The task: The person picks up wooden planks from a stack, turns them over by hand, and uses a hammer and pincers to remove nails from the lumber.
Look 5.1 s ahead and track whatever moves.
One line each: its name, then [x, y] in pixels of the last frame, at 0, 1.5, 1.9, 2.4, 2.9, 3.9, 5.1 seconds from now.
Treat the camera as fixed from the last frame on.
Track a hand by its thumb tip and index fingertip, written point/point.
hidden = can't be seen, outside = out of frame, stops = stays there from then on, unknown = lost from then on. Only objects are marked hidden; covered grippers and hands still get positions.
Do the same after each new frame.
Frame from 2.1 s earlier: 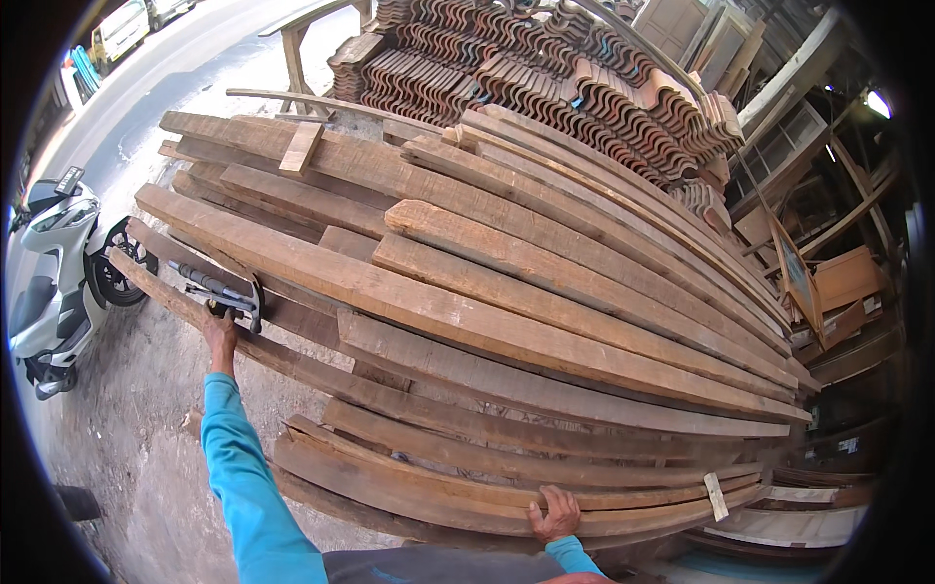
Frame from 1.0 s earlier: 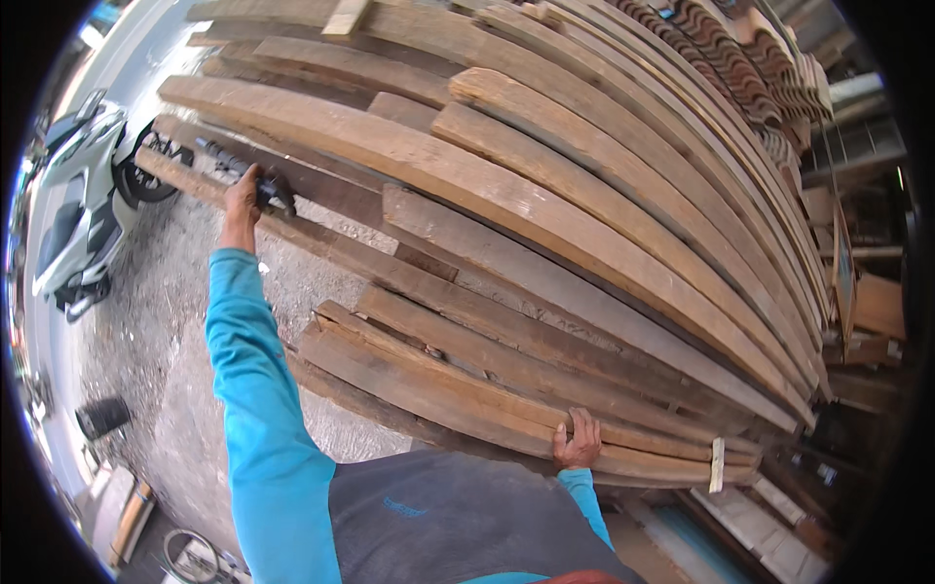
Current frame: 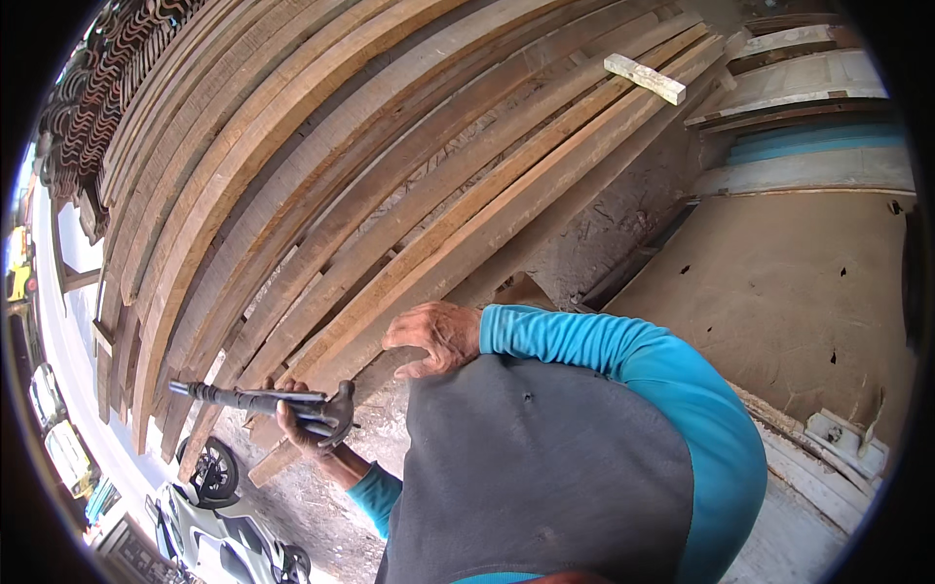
claw hammer and pry bar bundle: [278, 401] [312, 37] [300, 48] stops
black metal pincers: [292, 397] [287, 45] [276, 66] stops
small pale wood block: [646, 79] [639, 71] [637, 65] outside outside stops
wide brown plank with pale scuffs: [460, 270] [460, 270] [460, 270] [460, 270] [516, 206] [557, 193] [403, 155]
long narrow weathered plank with nails: [489, 277] [489, 277] [489, 277] [489, 277] [489, 277] [489, 277] [543, 249]
left hand: [278, 407]/[266, 379] [361, 74]/[326, 52] [513, 240]/[473, 222] [505, 220]/[469, 211] [508, 245]/[466, 217] [479, 252]/[466, 216] [501, 251]/[499, 260]
right hand: [408, 369]/[393, 337] [645, 88]/[655, 62] [657, 78]/[649, 55] outside [628, 114]/[606, 72] [645, 99]/[631, 85] [673, 126]/[667, 137]

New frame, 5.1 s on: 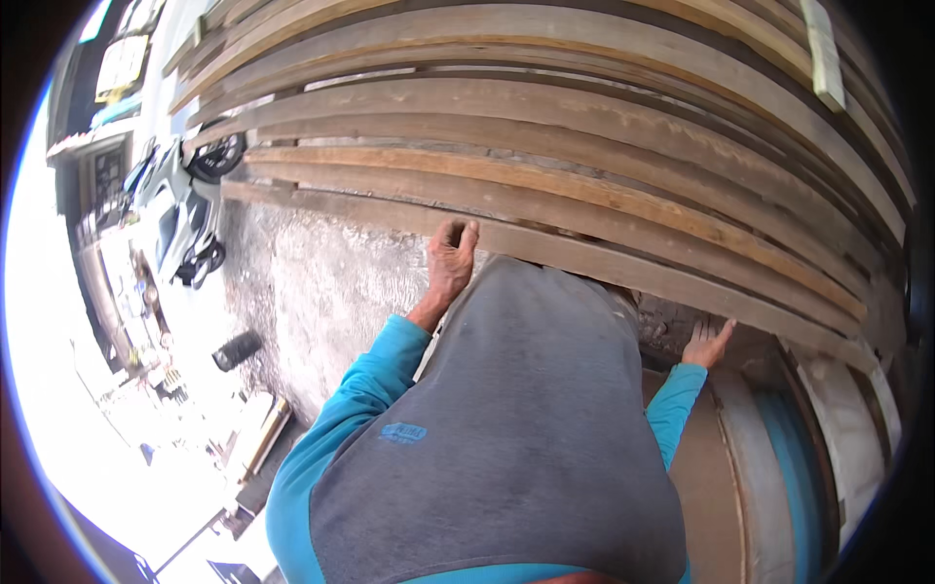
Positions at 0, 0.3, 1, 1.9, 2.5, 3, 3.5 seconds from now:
long narrow weathered plank with nails: [562, 254] [534, 240] [537, 232] [635, 259] [636, 253] [552, 227] [529, 226]
left hand: [469, 223]/[466, 227] [425, 231]/[444, 233] [394, 230]/[425, 198] [376, 220]/[410, 199] [383, 203]/[406, 196] [410, 202]/[420, 214] [425, 209]/[439, 204]
right hand: [734, 319]/[725, 317] [731, 295]/[729, 286] [745, 309]/[734, 284] [732, 312]/[724, 297] [738, 311]/[721, 293] [745, 290]/[738, 284] [742, 292]/[755, 299]

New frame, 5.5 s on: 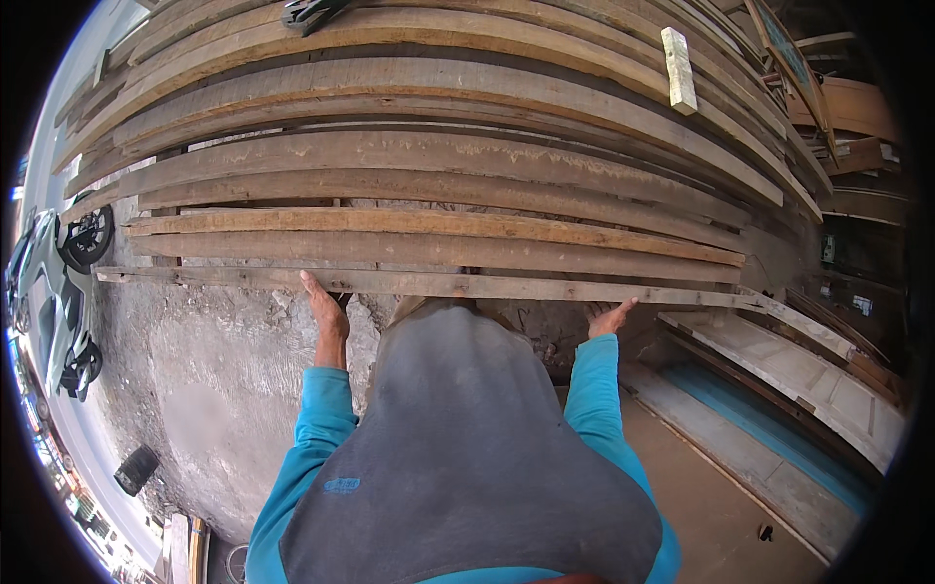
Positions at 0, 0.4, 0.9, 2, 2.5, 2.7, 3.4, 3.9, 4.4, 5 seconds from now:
black metal pincers: outside outside outside [337, 8] outside outside [375, 296] [313, 284] [309, 276] [284, 266]
long narrow weathered plank with nails: [467, 286] [464, 280] [418, 280] [381, 283] [399, 285] [396, 282] [275, 303] stops
left hand: [300, 275]/[311, 266] [295, 274]/[304, 265] [307, 273]/[333, 270] [320, 273]/[335, 284] [314, 277]/[330, 275] [321, 281]/[333, 292] [369, 297]/[369, 277] [305, 287]/[298, 276] [310, 279]/[300, 265] [280, 280]/[250, 257]
right hand: [639, 296]/[617, 294] [623, 301]/[596, 296] [503, 323]/[512, 323] outside outside outside [365, 287]/[355, 267] [313, 279]/[290, 269] [289, 281]/[271, 268] [271, 265]/[287, 263]

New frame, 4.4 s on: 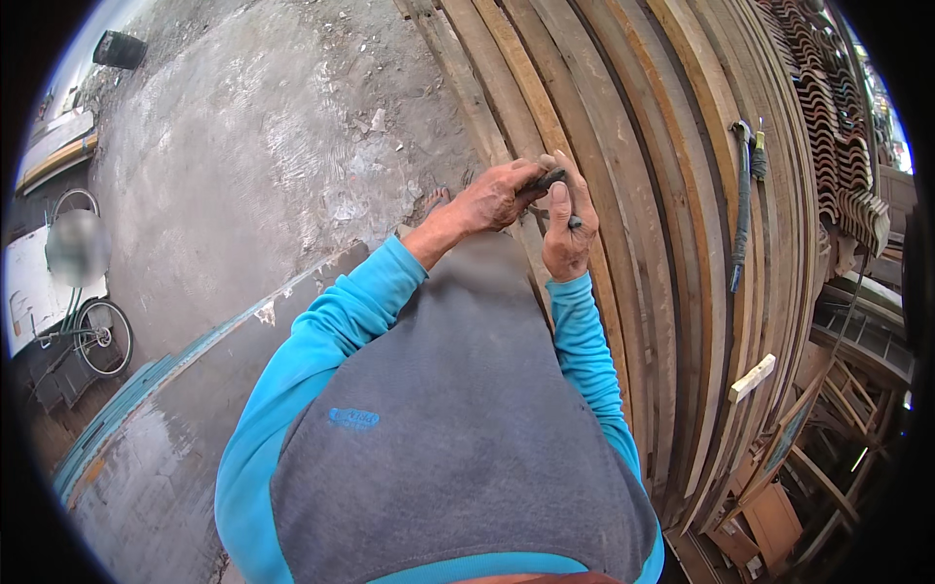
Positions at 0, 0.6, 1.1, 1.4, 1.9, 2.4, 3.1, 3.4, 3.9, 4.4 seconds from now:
black metal pincers: [552, 197] [553, 168] [528, 132] [472, 103] [536, 157] [508, 119] [565, 200] [592, 325] [578, 404] [599, 325]
left hand: [540, 195]/[549, 179] [573, 185]/[573, 139] [537, 128]/[539, 125] [480, 94]/[485, 98] [497, 112]/[498, 105] [492, 169]/[498, 153] [506, 197]/[516, 169] [516, 238]/[529, 224] [514, 186]/[518, 173] [468, 199]/[471, 193]
right hand: [558, 186]/[555, 158] [530, 144]/[529, 157] [491, 136]/[500, 132] [450, 118]/[459, 109] [527, 112]/[525, 131] [494, 100]/[500, 117] [558, 156]/[560, 181] [596, 306]/[580, 318] [595, 404]/[595, 388] [636, 343]/[640, 310]

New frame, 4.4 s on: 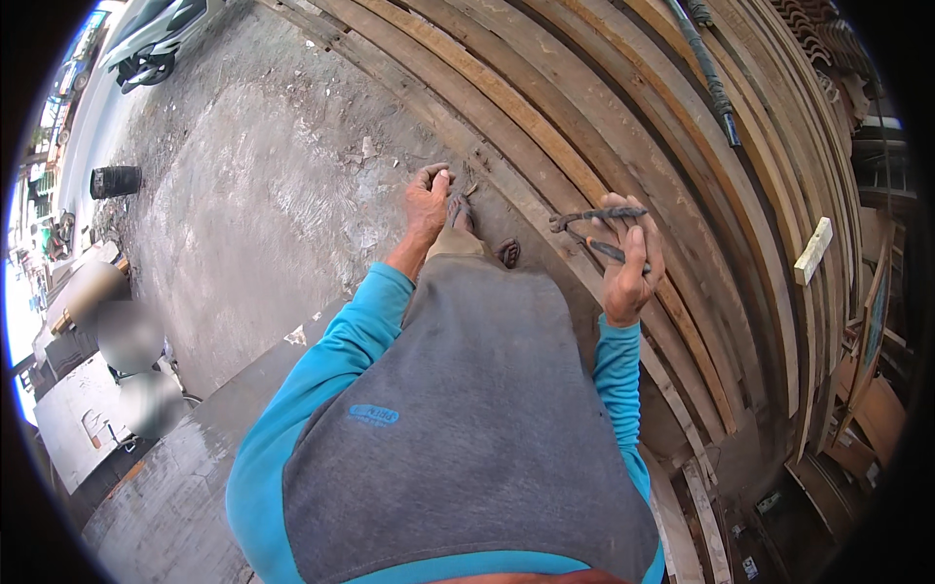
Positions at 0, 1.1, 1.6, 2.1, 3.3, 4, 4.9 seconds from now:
black metal pincers: [596, 231] [489, 133] [484, 130] [506, 115] [562, 204] [561, 181] [487, 147]
left hand: [441, 170]/[444, 165] [460, 165]/[457, 142] [452, 138]/[444, 116] [521, 96]/[485, 60] [494, 182]/[493, 168] [471, 174]/[463, 157] [458, 171]/[450, 155]
right hand: [642, 233]/[633, 197] [514, 122]/[497, 94] [493, 105]/[482, 85] [462, 100]/[459, 97] [587, 154]/[567, 174] [602, 169]/[588, 132] [516, 127]/[496, 105]

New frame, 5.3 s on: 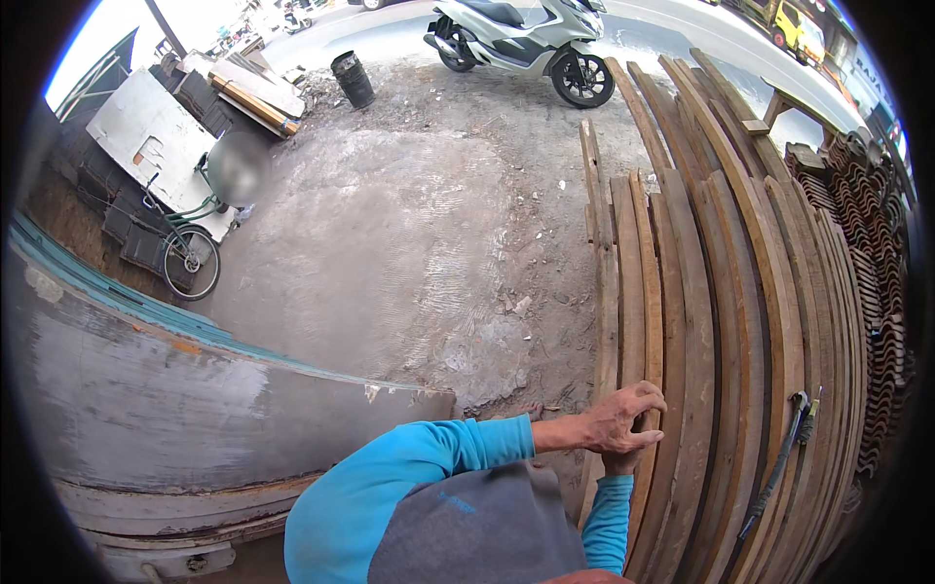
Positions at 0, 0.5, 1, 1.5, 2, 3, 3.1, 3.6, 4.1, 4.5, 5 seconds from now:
black metal pincers: [637, 423] [626, 360] [639, 479] [564, 579] outside [611, 553] [614, 552] [634, 487] [625, 531] [611, 544] [605, 520]
long narrow weathered plank with nails: [602, 401] [602, 401] [602, 401] [602, 401] [602, 401] [602, 401] [602, 401] [602, 401] [602, 401] [604, 499] [600, 459]
left hand: [656, 442]/[663, 410] [644, 366]/[642, 360] [598, 379]/[576, 357] [595, 383]/[585, 377] [573, 490]/[561, 483] [607, 568]/[649, 539] [610, 575]/[656, 544] [648, 498]/[654, 486] [603, 450]/[581, 423] [612, 442]/[600, 437] [614, 448]/[609, 435]
right hand: [614, 410]/[617, 400] [611, 367]/[614, 357] [660, 440]/[645, 457] [582, 577]/[571, 573] outside [622, 546]/[625, 534] [622, 536]/[627, 528] [616, 473]/[633, 469] [641, 520]/[634, 514] [634, 557]/[637, 537] [614, 507]/[605, 510]

